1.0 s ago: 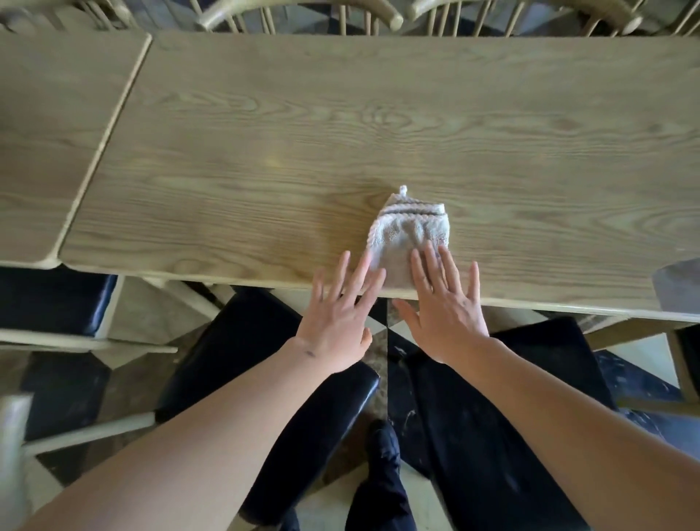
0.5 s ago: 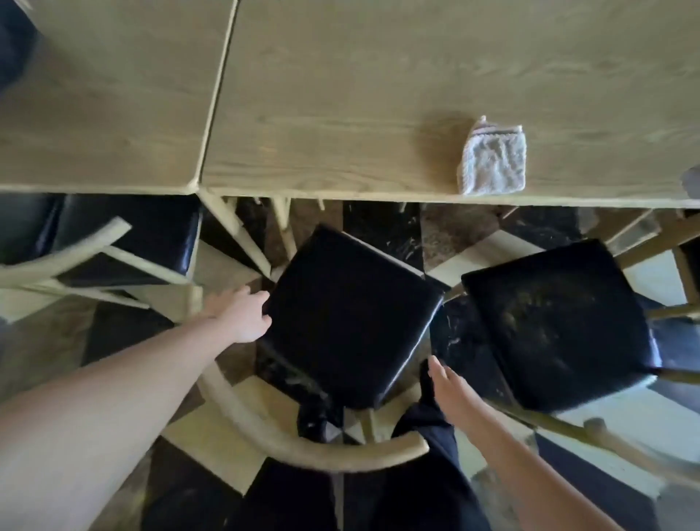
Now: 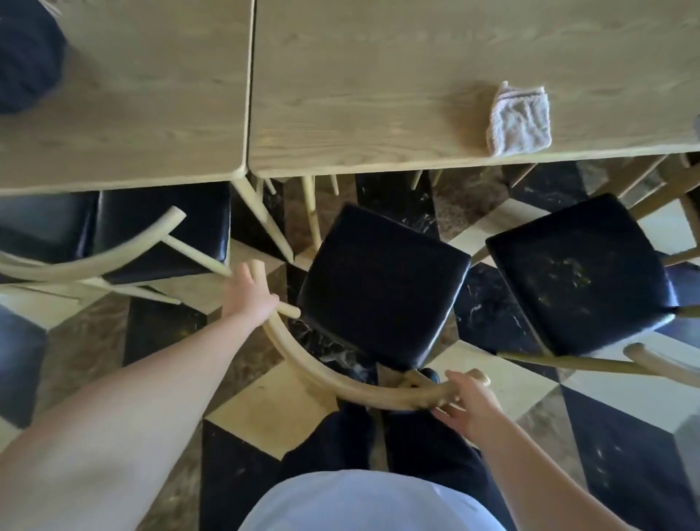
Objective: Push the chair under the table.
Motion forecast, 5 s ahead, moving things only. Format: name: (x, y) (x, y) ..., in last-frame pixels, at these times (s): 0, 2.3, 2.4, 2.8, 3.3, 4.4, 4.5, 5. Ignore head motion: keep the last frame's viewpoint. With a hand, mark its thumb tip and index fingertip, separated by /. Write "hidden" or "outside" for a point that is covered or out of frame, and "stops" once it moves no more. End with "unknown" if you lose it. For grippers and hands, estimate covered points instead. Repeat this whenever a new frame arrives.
wooden chair with black seat: (377, 296) (405, 232) (403, 229) (401, 229) (408, 222) stops
wooden chair with black seat: (582, 279) (582, 279) (582, 279) (582, 279) (582, 279) (609, 289) stops
right hand: (438, 374)/(448, 381) (502, 213)/(511, 214) (496, 209)/(505, 208) (491, 206)/(503, 208) (519, 208)/(524, 229) outside outside outside

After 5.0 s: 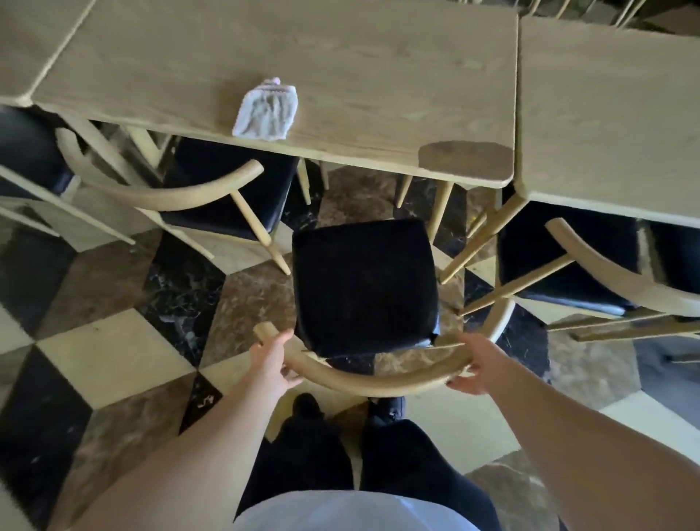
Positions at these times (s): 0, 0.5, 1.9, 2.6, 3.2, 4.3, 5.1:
wooden chair with black seat: (224, 194) (224, 194) (224, 194) (224, 194) (224, 194) (211, 202) (214, 200)
wooden chair with black seat: (366, 293) (365, 285) (355, 202) (357, 197) (358, 194) (357, 209) (360, 209)
left hand: (296, 332)/(278, 341) (307, 335)/(294, 353) (286, 204)/(274, 212) (293, 202)/(281, 209) (292, 190)/(282, 206) (250, 160)/(259, 180) (270, 162)/(269, 185)
right hand: (442, 345)/(453, 352) (458, 321)/(467, 331) (431, 234)/(437, 240) (433, 224)/(438, 230) stops

